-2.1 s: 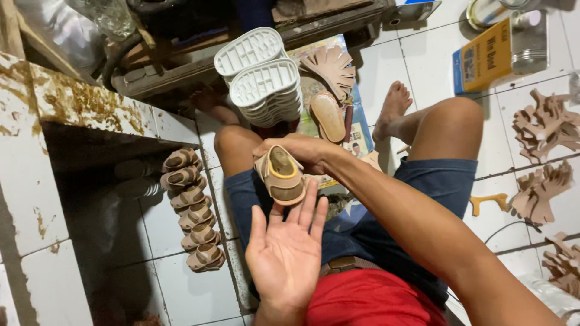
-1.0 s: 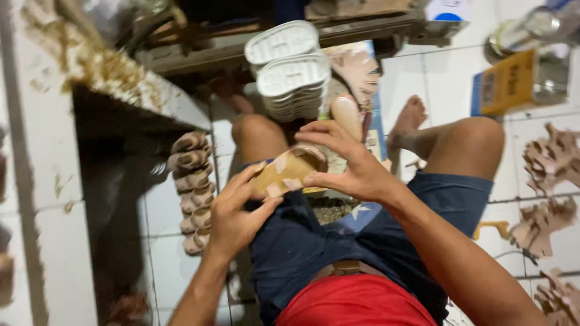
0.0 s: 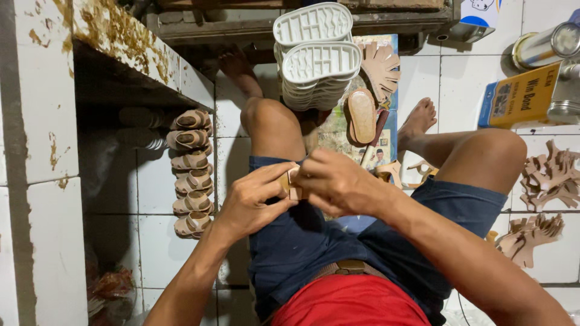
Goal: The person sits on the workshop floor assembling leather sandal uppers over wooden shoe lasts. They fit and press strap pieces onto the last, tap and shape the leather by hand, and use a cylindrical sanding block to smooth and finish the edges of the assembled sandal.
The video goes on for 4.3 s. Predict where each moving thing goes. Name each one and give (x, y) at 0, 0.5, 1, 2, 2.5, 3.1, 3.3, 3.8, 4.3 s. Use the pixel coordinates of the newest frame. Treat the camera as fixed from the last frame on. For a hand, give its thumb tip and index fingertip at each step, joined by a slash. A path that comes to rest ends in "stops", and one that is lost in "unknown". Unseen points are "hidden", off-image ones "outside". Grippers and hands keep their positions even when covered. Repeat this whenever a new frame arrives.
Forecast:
tan leather sandal on a last: (292, 182) (297, 190) (330, 152) (334, 156) (291, 154) (303, 160) (296, 157) (280, 164) (289, 173)
left hand: (293, 203)/(280, 196) (298, 202)/(293, 187) (332, 190)/(298, 163) (318, 182)/(302, 139) (262, 141)/(301, 134) (305, 173)/(308, 150) (283, 160)/(294, 138) (277, 153)/(284, 147) (290, 169)/(291, 156)
right hand: (311, 196)/(296, 184) (293, 185)/(289, 168) (336, 172)/(338, 136) (346, 188)/(360, 144) (337, 189)/(339, 153) (328, 169)/(321, 137) (314, 162)/(311, 132) (298, 156)/(286, 133) (301, 168)/(294, 152)

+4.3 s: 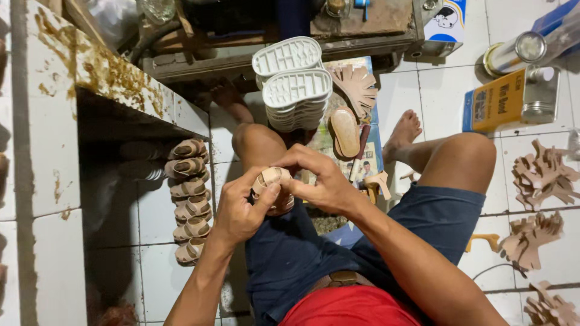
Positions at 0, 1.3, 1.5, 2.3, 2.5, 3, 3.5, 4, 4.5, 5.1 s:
tan leather sandal on a last: (273, 189) (259, 171) (260, 168) (264, 169) (261, 170) (266, 172) (266, 172) (259, 175) (267, 178) (268, 180)
reddish-brown cylindrical sanding block: (363, 140) (295, 158) (258, 188) (266, 184) (292, 192) (297, 173) (296, 164) (315, 149) (297, 165) (284, 168)
left hand: (273, 185)/(274, 173) (252, 146)/(257, 133) (258, 145)/(261, 135) (262, 147)/(266, 136) (258, 149)/(265, 138) (258, 151)/(263, 139) (259, 148)/(271, 142) (269, 173)/(257, 140) (277, 186)/(273, 152) (280, 188)/(279, 154)
right hand: (283, 183)/(276, 169) (315, 182)/(304, 157) (283, 197)/(271, 178) (292, 196)/(283, 178) (305, 198)/(295, 180) (313, 185)/(306, 165) (309, 174)/(302, 153) (327, 166)/(322, 146) (310, 172)/(300, 153) (305, 175)/(294, 158)

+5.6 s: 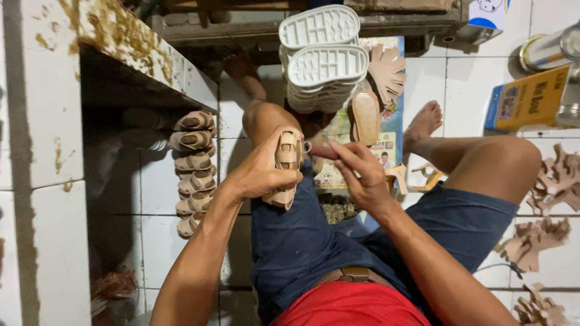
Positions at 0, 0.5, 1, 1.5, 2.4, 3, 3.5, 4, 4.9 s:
tan leather sandal on a last: (286, 166) (287, 169) (286, 148) (283, 150) (288, 145) (293, 154) (289, 151) (291, 162) (298, 167)
reddish-brown cylindrical sanding block: (323, 151) (296, 159) (304, 158) (325, 147) (289, 161) (313, 163) (315, 163) (332, 154) (323, 162)
left hand: (299, 176)/(301, 139) (300, 178)/(302, 136) (300, 175)/(299, 124) (298, 173)/(297, 127) (300, 173)/(300, 122) (305, 180)/(303, 130) (304, 181)/(302, 129) (305, 181)/(302, 136) (309, 186)/(313, 144)
right hand: (332, 161)/(326, 140) (316, 170)/(310, 152) (321, 165)/(314, 147) (336, 157)/(332, 136) (316, 168)/(308, 149) (331, 172)/(327, 152) (331, 169)/(322, 153) (340, 161)/(335, 140) (337, 173)/(330, 156)

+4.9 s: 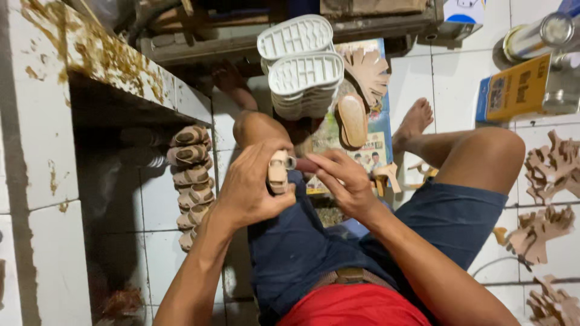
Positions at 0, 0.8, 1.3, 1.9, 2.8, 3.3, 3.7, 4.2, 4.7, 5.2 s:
tan leather sandal on a last: (278, 171) (287, 161) (287, 156) (300, 183) (279, 178) (275, 177) (277, 178) (262, 169) (261, 164) (261, 163)
reddish-brown cylindrical sanding block: (304, 165) (300, 159) (321, 151) (308, 131) (310, 200) (328, 207) (322, 225) (313, 171) (291, 184) (280, 189)
left hand: (291, 189)/(290, 148) (300, 179)/(294, 135) (302, 172)/(293, 128) (288, 166)/(283, 147) (263, 156)/(279, 160) (262, 155)/(279, 160) (262, 156)/(283, 158) (246, 149)/(233, 133) (246, 144)/(235, 130) (246, 144)/(238, 129)
right hand: (319, 175)/(310, 158) (313, 169)/(309, 149) (330, 164)/(324, 148) (315, 155)/(315, 136) (330, 201)/(320, 187) (337, 205)/(332, 188) (341, 215)/(335, 201) (327, 183)/(320, 165) (308, 188)/(298, 172) (304, 192)/(292, 177)

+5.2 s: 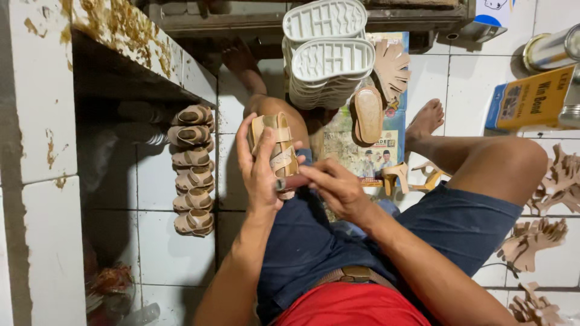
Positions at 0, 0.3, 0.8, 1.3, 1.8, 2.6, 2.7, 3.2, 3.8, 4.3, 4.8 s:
tan leather sandal on a last: (276, 153) (280, 156) (281, 159) (281, 160) (282, 162) (328, 202) (329, 187) (229, 169) (178, 150) (198, 157) (198, 157)
reddish-brown cylindrical sanding block: (294, 182) (284, 171) (307, 162) (315, 136) (288, 144) (366, 160) (394, 157) (322, 184) (320, 130) (329, 124) hidden
bare wooden shoe last: hidden hidden hidden hidden hidden hidden hidden hidden (309, 132) (309, 132) (361, 173)
left hand: (264, 131)/(254, 114) (269, 134)/(260, 115) (275, 134)/(266, 115) (275, 136)/(266, 117) (276, 134)/(268, 114) (313, 169)/(310, 142) (268, 154)/(291, 139) (208, 173)/(197, 158) (173, 129)/(177, 142) (183, 109)/(162, 108) (360, 108)/(360, 101)
right hand: (318, 187)/(308, 171) (313, 177)/(306, 159) (322, 168)/(314, 151) (326, 144)/(318, 125) (318, 156)/(311, 135) (358, 188)/(359, 186) (365, 197)/(362, 173) (314, 182)/(317, 150) (320, 142)/(328, 132) (302, 152)/(314, 130) (379, 173)/(367, 165)

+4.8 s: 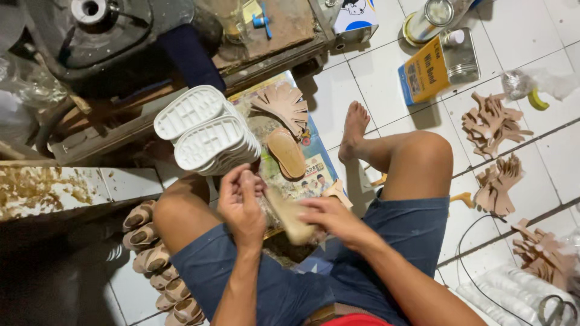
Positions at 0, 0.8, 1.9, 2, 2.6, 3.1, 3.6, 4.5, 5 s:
bare wooden shoe last: (290, 217) (335, 182) (302, 216) (301, 213) (292, 192) (295, 93) (306, 110) (300, 200) (314, 271)
tan insole: (286, 153) (273, 163) (278, 174) (278, 174) (281, 168) hidden hidden hidden hidden
flat cut leather sandal upper: (283, 107) (283, 107) (283, 107) (283, 107) (275, 97) (300, 81) (339, 112) (333, 164) (289, 229)
left hand: (248, 172)/(249, 163) (282, 159)/(287, 157) (332, 261)/(273, 189) (328, 255)/(272, 187) (307, 201)/(277, 166) (303, 76)/(278, 70) (330, 129)/(284, 83) (321, 232)/(268, 167) (330, 277)/(306, 223)
right hand: (301, 213)/(293, 206) (339, 197)/(341, 174) (320, 242)/(331, 212) (318, 240)/(326, 211) (268, 118)/(277, 94) (299, 71)/(296, 73) (341, 157)/(339, 121) (336, 234)/(341, 204) (323, 256)/(316, 243)

